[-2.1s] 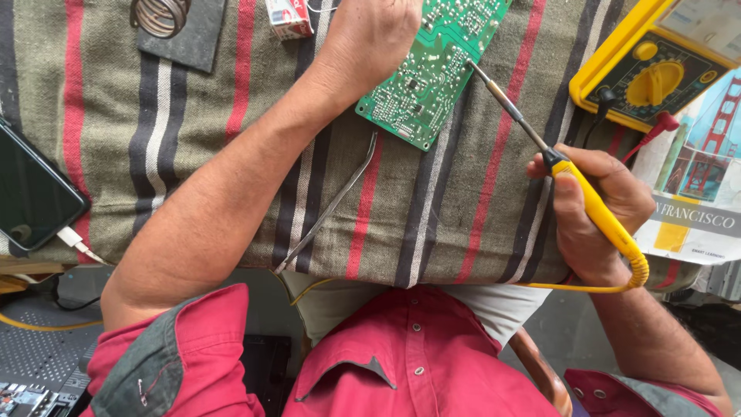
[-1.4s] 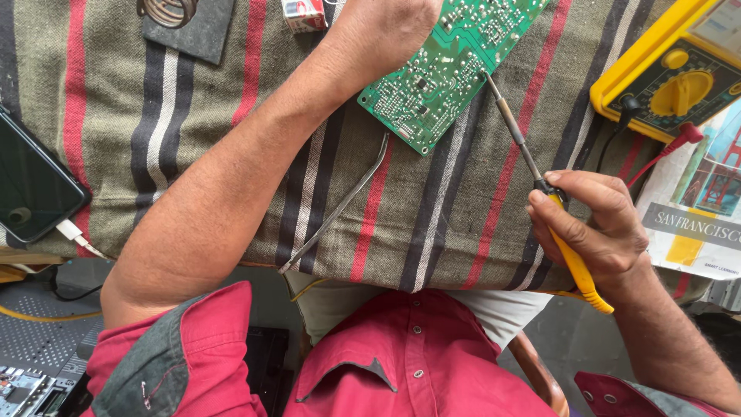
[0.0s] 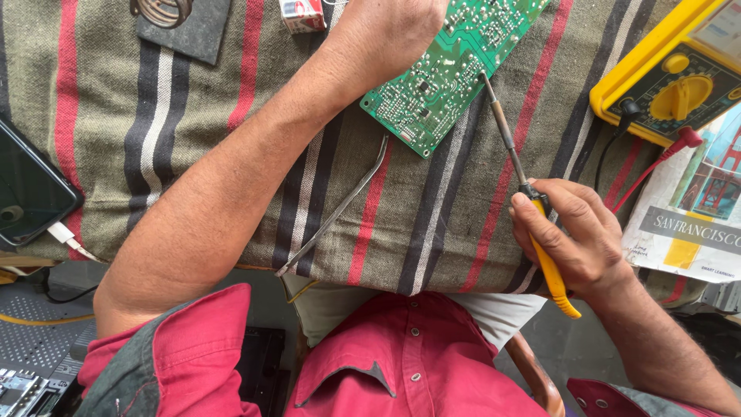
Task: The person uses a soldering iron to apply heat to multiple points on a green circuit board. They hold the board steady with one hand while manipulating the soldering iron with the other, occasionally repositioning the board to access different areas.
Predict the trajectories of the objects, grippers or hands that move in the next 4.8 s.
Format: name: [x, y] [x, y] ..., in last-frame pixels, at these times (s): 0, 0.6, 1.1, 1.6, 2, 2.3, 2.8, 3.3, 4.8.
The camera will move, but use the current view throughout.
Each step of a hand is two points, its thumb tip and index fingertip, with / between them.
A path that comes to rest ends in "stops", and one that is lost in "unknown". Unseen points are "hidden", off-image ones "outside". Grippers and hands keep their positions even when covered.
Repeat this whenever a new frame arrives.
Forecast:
yellow-handled soldering iron: [531, 197] [524, 198] [530, 192] [532, 192] [523, 198] [524, 198] [523, 198] [524, 199] [552, 193]
green circuit board: [454, 58] [444, 51] [440, 50] [436, 50] [439, 54] [439, 53] [441, 54] [437, 56] [437, 60]
left hand: [417, 2]/[417, 5] outside/[405, 3] unknown
right hand: [518, 209]/[515, 198] [513, 209]/[511, 197] [520, 201]/[521, 189] [513, 198]/[516, 190] [509, 206]/[507, 200] [508, 205]/[505, 200] [508, 203]/[504, 199] [508, 206]/[507, 200] [539, 204]/[547, 192]

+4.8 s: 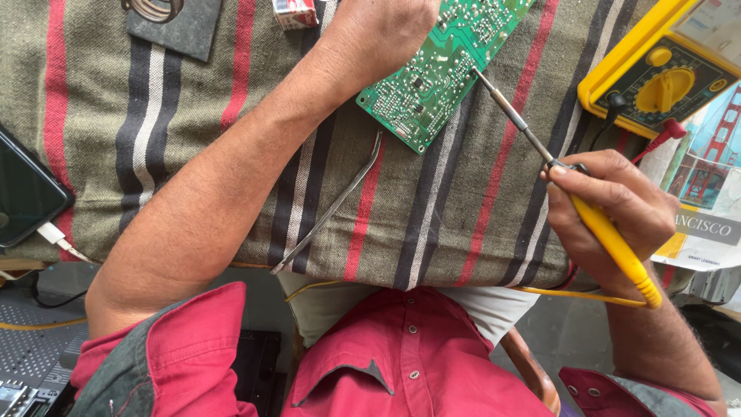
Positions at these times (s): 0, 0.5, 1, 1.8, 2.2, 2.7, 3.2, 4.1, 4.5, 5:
yellow-handled soldering iron: [559, 173] [561, 174] [572, 172] [602, 162] [606, 160] [614, 153] [602, 165] [586, 185] [589, 185] [598, 185]
green circuit board: [445, 54] [445, 59] [451, 64] [460, 73] [462, 75] [469, 74] [469, 78] [462, 79] stops
right hand: [548, 184]/[555, 171] [554, 181]/[561, 170] [569, 180]/[576, 170] [629, 168]/[611, 165] [636, 164]/[614, 163] [648, 150]/[617, 155] [635, 164]/[607, 166] [592, 183]/[593, 173] [588, 190]/[591, 171] [599, 182]/[600, 171]

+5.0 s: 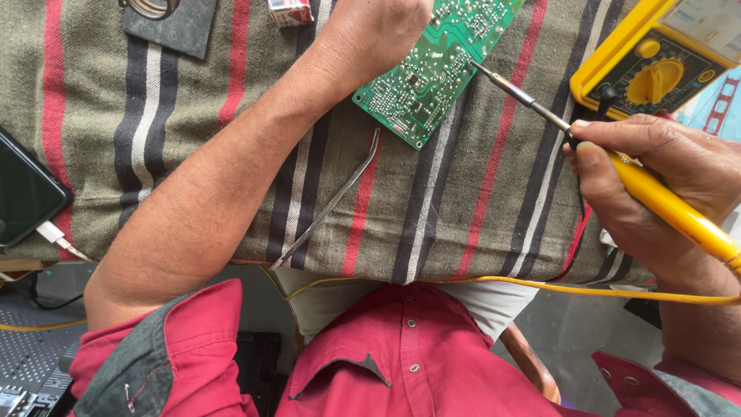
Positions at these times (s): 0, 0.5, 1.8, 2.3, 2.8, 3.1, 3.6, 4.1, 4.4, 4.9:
yellow-handled soldering iron: [582, 141] [585, 138] [585, 141] [576, 160] [615, 164] [607, 162] [602, 163] [566, 145] [562, 142] [566, 127]
left hand: outside/[400, 10] outside/[407, 11] [404, 0]/[405, 12] outside/[402, 11] [433, 36]/[459, 22] [433, 58]/[450, 51] [432, 53]/[453, 49] [431, 34]/outside [433, 32]/outside outside
right hand: [583, 139]/[584, 124] [590, 143]/[590, 126] [586, 144]/[590, 133] [577, 163]/[586, 144] [622, 168]/[624, 163] [622, 170]/[622, 160] [612, 165]/[612, 160] [575, 141]/[571, 137] [573, 138]/[568, 133] [565, 133]/[571, 111]

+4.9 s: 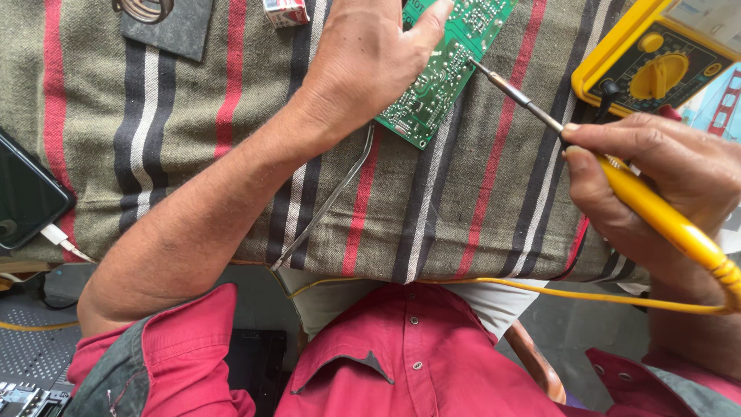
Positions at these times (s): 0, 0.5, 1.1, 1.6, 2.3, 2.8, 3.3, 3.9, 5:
yellow-handled soldering iron: [575, 142] [591, 124] [588, 140] [597, 134] [636, 113] [640, 114] [606, 121] [602, 145] [573, 134]
green circuit board: [442, 52] [434, 48] [457, 51] [491, 42] [536, 23] [541, 19] [498, 31] [457, 31] [417, 40]
left hand: [447, 6]/outside outside/[420, 6] outside/[471, 17] [540, 63]/[454, 5] [582, 45]/outside [586, 38]/outside [550, 24]/outside [489, 13]/outside outside/[385, 21]
right hand: [575, 148]/[581, 127] [588, 119]/[589, 100] [603, 139]/[595, 128] [619, 134]/[603, 135] [672, 116]/[649, 118] [675, 116]/[655, 117] [628, 121]/[612, 119] [611, 145]/[603, 138] [613, 124]/[575, 132]

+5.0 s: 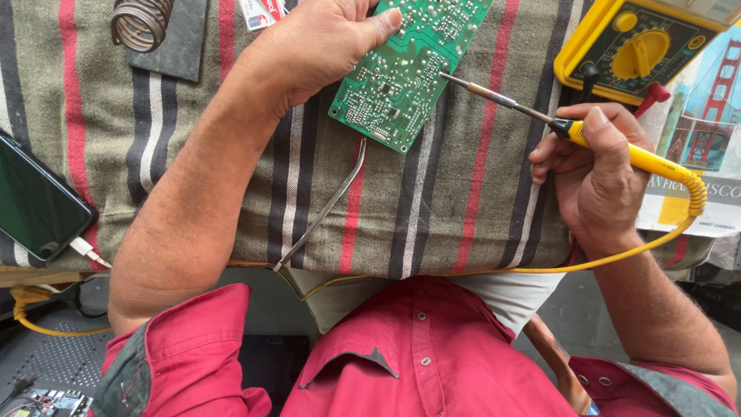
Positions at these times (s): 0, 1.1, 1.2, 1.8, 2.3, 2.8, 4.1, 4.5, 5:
yellow-handled soldering iron: [565, 127] [550, 150] [546, 153] [544, 161] [536, 173] [552, 166] [537, 178] [540, 168] [540, 167]
left hand: [399, 19]/[385, 42] [396, 2]/[392, 24] [396, 2]/[392, 24] [396, 2]/[387, 35] [396, 1]/[390, 37] [397, 14]/[408, 39] [396, 20]/[406, 45] [395, 14]/[392, 46] [395, 11]/[385, 37]
right hand: [600, 116]/[568, 125] [581, 141]/[547, 147] [574, 146]/[545, 150] [574, 158]/[552, 155] [548, 179]/[550, 172] [575, 166]/[566, 165] [556, 177]/[554, 178] [566, 160]/[551, 170] [567, 159]/[552, 170]

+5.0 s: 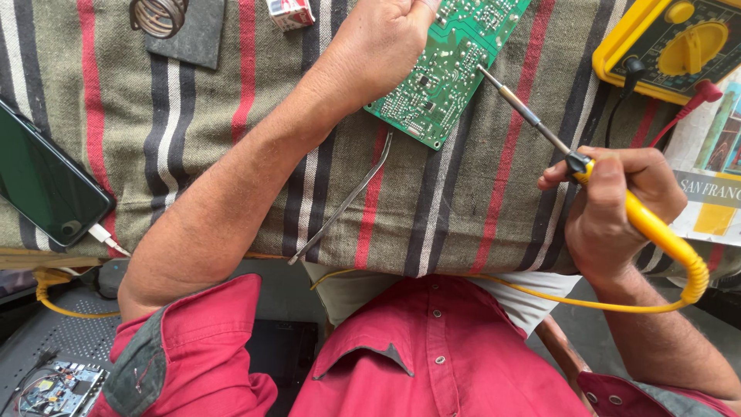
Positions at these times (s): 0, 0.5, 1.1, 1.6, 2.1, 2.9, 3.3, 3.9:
left hand: outside/[421, 24] outside/[415, 28] outside/[433, 32] outside/[444, 10] outside/[443, 1] outside/[448, 16] outside/[449, 27] outside/[457, 24]
right hand: [611, 159]/[592, 169] [588, 170]/[585, 173] [602, 165]/[592, 170] [610, 166]/[597, 168] [612, 167]/[600, 169] [609, 167]/[596, 168] [609, 168]/[597, 171] [622, 163]/[599, 176]

